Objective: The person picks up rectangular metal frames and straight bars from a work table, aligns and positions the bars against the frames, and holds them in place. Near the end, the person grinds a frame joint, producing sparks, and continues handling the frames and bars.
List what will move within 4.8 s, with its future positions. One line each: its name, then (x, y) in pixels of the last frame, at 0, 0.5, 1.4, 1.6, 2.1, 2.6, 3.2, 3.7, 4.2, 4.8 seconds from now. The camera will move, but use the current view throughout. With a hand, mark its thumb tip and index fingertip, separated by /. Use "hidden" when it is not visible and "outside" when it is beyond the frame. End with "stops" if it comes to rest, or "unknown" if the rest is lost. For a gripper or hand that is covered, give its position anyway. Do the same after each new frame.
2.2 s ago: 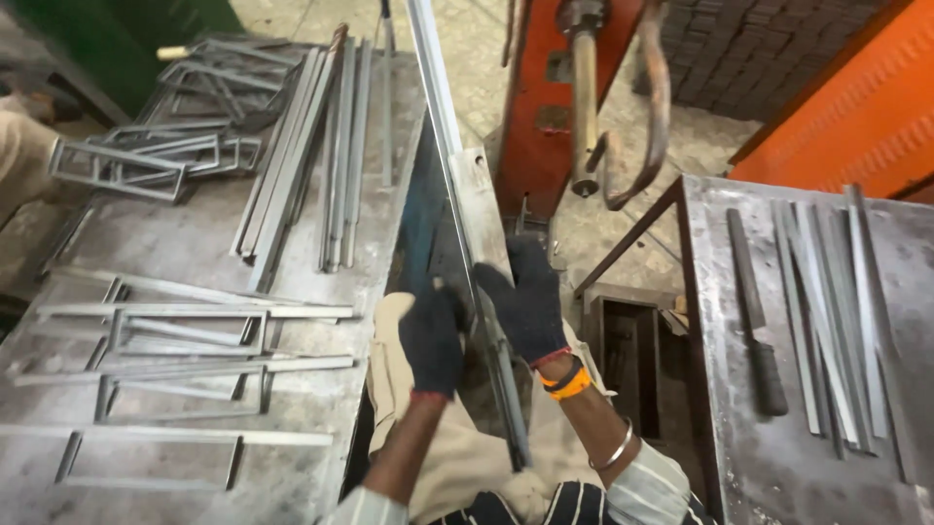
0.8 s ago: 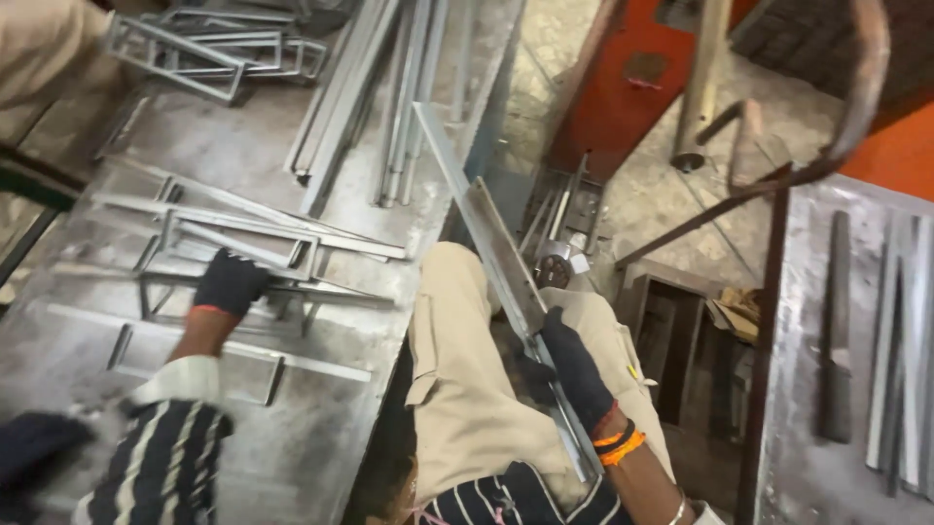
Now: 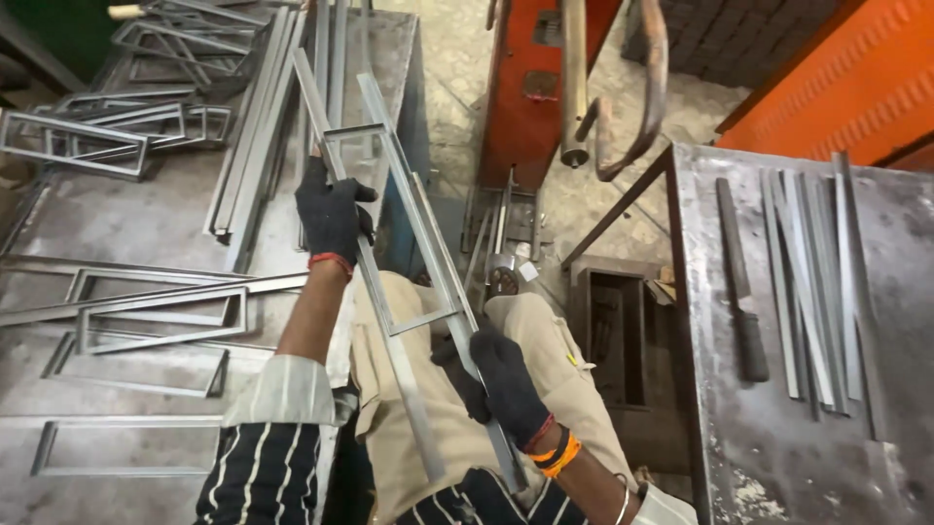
flat metal gauge plate with thin rod: (442, 255) (530, 236) hidden hidden hidden hidden hidden hidden hidden (370, 319)
straight steel angle bar: (439, 277) (546, 272) (674, 256) (662, 249) (683, 191) (679, 116) (638, 196) (608, 279) (614, 287) (318, 307)
rectangular metal frame with long rail: (387, 233) (513, 240) (662, 215) (651, 220) (670, 151) (667, 68) (620, 161) (592, 251) (596, 261) (273, 302)
left hand: (351, 188)/(322, 138) (455, 200)/(444, 166) (560, 232)/(550, 171) (554, 246)/(546, 188) (572, 195)/(576, 193) (577, 121)/(574, 129) (558, 198)/(561, 198) (532, 279)/(536, 279) (533, 293)/(545, 273) (302, 324)/(297, 331)
right hand: (477, 331)/(447, 360) (544, 330)/(533, 319) (624, 334)/(597, 363) (614, 346)/(598, 322) (633, 261)/(607, 280) (639, 180)/(609, 198) (598, 292)/(608, 264) (573, 368)/(570, 344) (574, 369)/(564, 341) (407, 360)/(439, 363)

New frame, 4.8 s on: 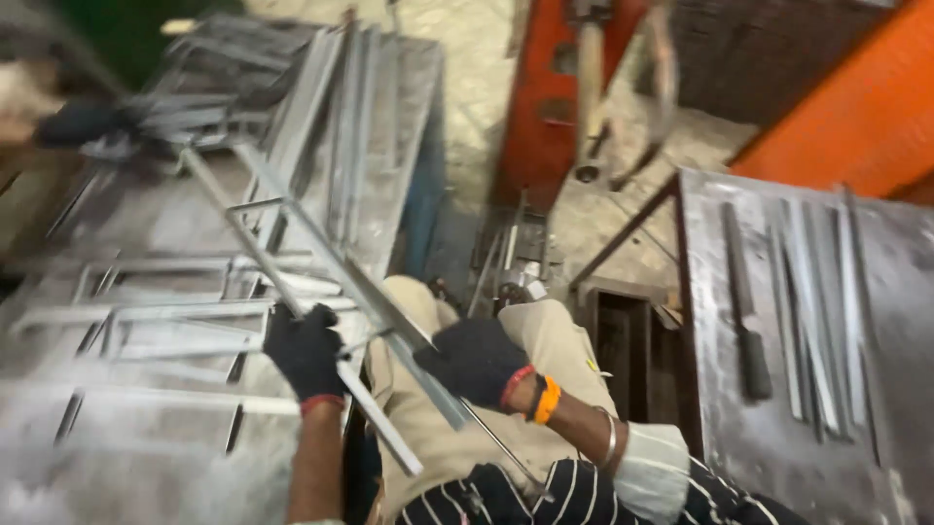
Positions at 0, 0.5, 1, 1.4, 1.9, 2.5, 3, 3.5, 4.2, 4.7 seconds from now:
flat metal gauge plate with thin rod: (388, 309) (368, 331) (426, 238) (487, 289) (492, 287) (483, 297) (463, 293) (472, 253) (479, 203) (432, 265)
straight steel angle bar: (347, 284) (145, 438) (72, 439) stops
rectangular metal frame with long rail: (306, 277) (84, 466) (47, 441) stops
straight steel angle bar: hidden hidden hidden (355, 122) (355, 122) (372, 177) (403, 244) (429, 173) (460, 195) (423, 287)
left hand: (323, 311)/(317, 317) (109, 491)/(91, 510) (307, 308)/(303, 303) (346, 228)/(348, 227) (374, 213)/(350, 207) (373, 264)/(357, 250) (415, 257)/(426, 261) (444, 247)/(447, 247) (481, 311)/(469, 287) (409, 236)/(419, 230)
right hand: (421, 351)/(451, 357) (403, 360)/(416, 384) (429, 271)/(416, 235) (486, 309)/(487, 281) (485, 300)/(490, 282) (479, 315)/(475, 295) (463, 307)/(458, 299) (469, 276)/(488, 271) (471, 233)/(486, 213) (439, 298)/(451, 280)

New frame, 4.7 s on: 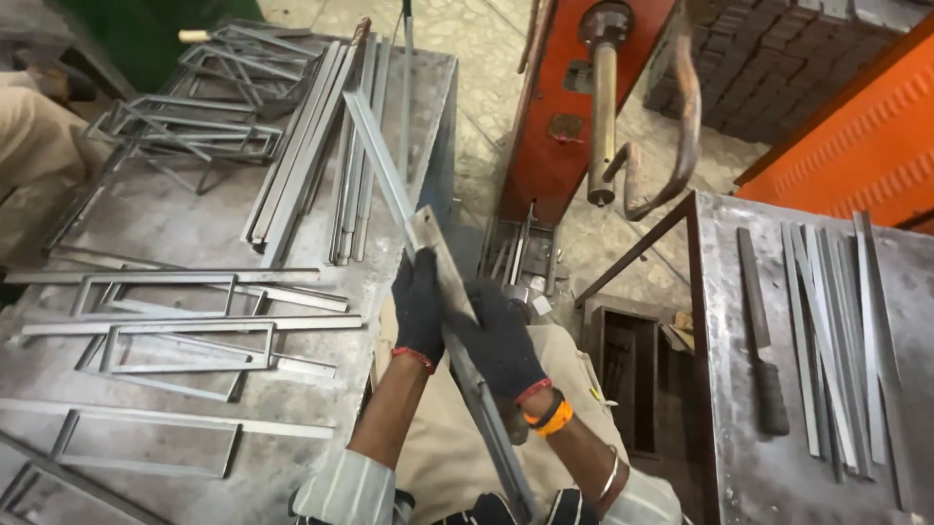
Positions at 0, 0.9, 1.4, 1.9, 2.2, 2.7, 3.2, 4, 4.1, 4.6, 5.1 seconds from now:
flat metal gauge plate with thin rod: (451, 284) (441, 291) (460, 280) (470, 285) (471, 289) (472, 285) (489, 281) (498, 268) (507, 267) (558, 245) hidden
straight steel angle bar: (441, 306) (444, 322) (462, 306) (470, 306) (471, 313) (474, 310) (490, 312) (496, 307) (503, 304) (551, 280) (639, 298)
rectangular metal frame with long rail: (155, 293) (171, 275) (177, 279) (186, 287) (181, 290) (288, 210) (344, 198) (452, 267) (461, 272) (532, 246) (616, 267)
left hand: (427, 254)/(436, 247) (243, 265)/(247, 252) (229, 251)/(244, 239) (244, 287)/(245, 287) (239, 292)/(245, 296) (292, 145)/(279, 136) (351, 109)/(330, 50) (412, 170)/(395, 133) (422, 174)/(405, 139) (500, 252)/(480, 199) (563, 289)/(549, 219)
right hand: (457, 318)/(469, 300) (480, 307)/(451, 351) (511, 315)/(483, 355) (517, 328)/(493, 361) (516, 325)/(490, 363) (519, 331)/(482, 369) (525, 337)/(491, 367) (528, 348)/(510, 350) (532, 340)/(511, 351) (574, 336)/(557, 340) (640, 373)/(605, 405)

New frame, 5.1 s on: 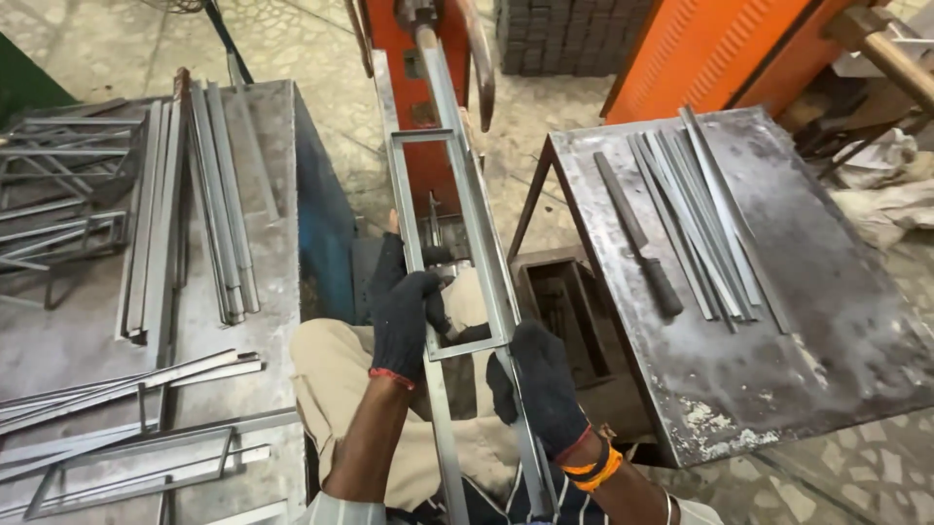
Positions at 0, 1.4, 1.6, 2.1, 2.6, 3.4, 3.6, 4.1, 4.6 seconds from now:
straight steel angle bar: (486, 262) (507, 245) (510, 202) (512, 181) (501, 133) (496, 271) (494, 269) (473, 280) (269, 359)
rectangular metal frame with long rail: (442, 244) (469, 222) (472, 171) (473, 148) (464, 110) (462, 245) (460, 247) (435, 256) (220, 370)
left hand: (426, 278)/(395, 217) (455, 253)/(427, 190) (461, 214)/(470, 208) (462, 196)/(464, 179) (450, 150)/(448, 141) (445, 292)/(450, 269) (438, 297)/(443, 278) (422, 310)/(424, 294) (250, 398)/(241, 400)
right hand: (519, 327)/(503, 367) (529, 307)/(494, 310) (531, 253)/(512, 236) (530, 226)/(513, 213) (510, 176)/(500, 185) (510, 341)/(505, 312) (504, 352)/(497, 324) (485, 357)/(487, 327) (354, 397)/(387, 394)

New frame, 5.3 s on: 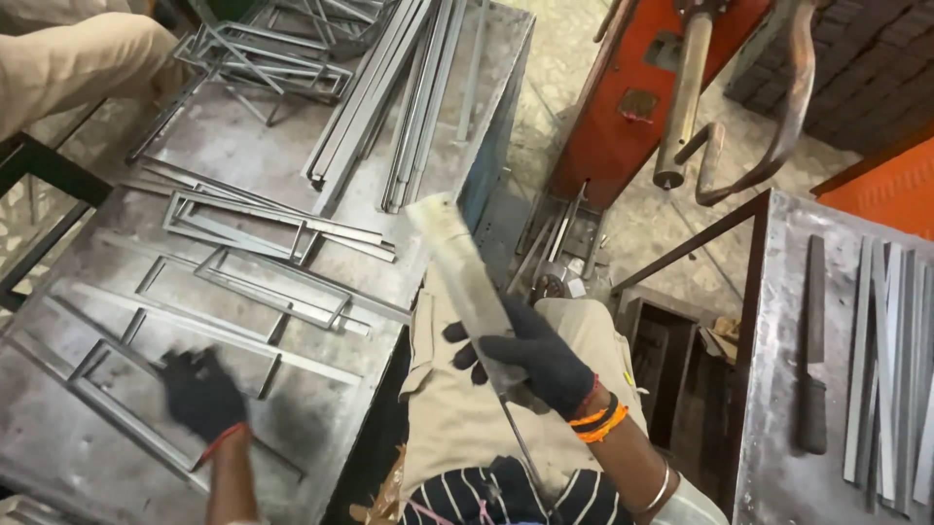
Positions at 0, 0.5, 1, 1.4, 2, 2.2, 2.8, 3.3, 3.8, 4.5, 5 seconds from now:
flat metal gauge plate with thin rod: (467, 289) (543, 298) (547, 310) (547, 311) (552, 297) (552, 281) (631, 218) (541, 263) (449, 273) (484, 279) (493, 278)
straight steel angle bar: hidden (433, 79) (433, 79) (438, 111) (457, 216) (486, 208) (603, 201) (519, 262) (445, 302) (485, 320) (492, 314)
rectangular metal frame with long rail: (274, 287) (274, 287) (274, 287) (274, 287) (274, 287) (274, 287) (274, 287) (274, 287) (274, 287) (265, 292) (254, 295)
left hand: (206, 355)/(184, 352) (410, 200)/(413, 186) (434, 184)/(415, 169) (424, 211)/(411, 189) (454, 225)/(468, 227) (498, 231)/(501, 237) (562, 324)/(564, 296) (521, 219)/(533, 218) (410, 233)/(436, 243) (290, 299)/(305, 283) (303, 292)/(316, 283)
right hand: (487, 335)/(462, 301) (543, 321)/(541, 301) (545, 318)/(547, 311) (547, 320)/(543, 310) (548, 312)/(544, 295) (544, 299)/(543, 285) (601, 251)/(637, 233) (533, 293)/(555, 273) (493, 326)/(452, 361) (525, 325)/(494, 351) (533, 321)/(495, 355)

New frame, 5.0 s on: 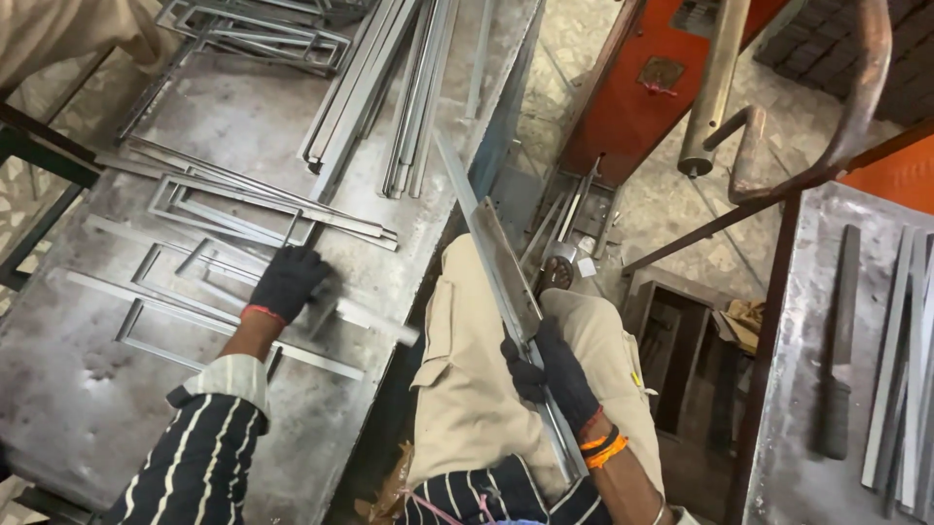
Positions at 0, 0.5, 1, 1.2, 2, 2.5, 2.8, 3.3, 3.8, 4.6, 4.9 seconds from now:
flat metal gauge plate with thin rod: (508, 271) (517, 266) (547, 245) (578, 245) hidden hidden hidden hidden hidden hidden hidden
straight steel angle bar: (508, 311) (516, 306) (539, 279) (567, 280) (735, 320) (775, 289) (745, 302) (800, 204) (811, 200) (799, 221) (760, 324)
rectangular metal frame with long rail: (263, 284) (244, 246) (479, 204) (510, 223) (672, 270) (701, 232) (681, 262) (761, 150) (769, 147) (757, 166) (700, 263)
left hand: (313, 281)/(325, 272) (275, 208)/(265, 190) (464, 132)/(436, 69) (501, 166)/(492, 99) (706, 159)/(706, 102) (729, 141)/(730, 62) (738, 169)/(737, 93) (740, 159)/(745, 145) (738, 171)/(748, 136) (720, 190)/(723, 153) (672, 285)/(677, 254)
right hand: (548, 316)/(509, 351) (554, 314)/(515, 346) (565, 336)/(520, 349) (594, 339)/(566, 352) (707, 419)/(672, 401) (745, 373)/(694, 397) (712, 400)/(679, 383) (788, 278)/(750, 269) (800, 267)/(741, 272) (795, 298)/(737, 311) (726, 396)/(688, 402)

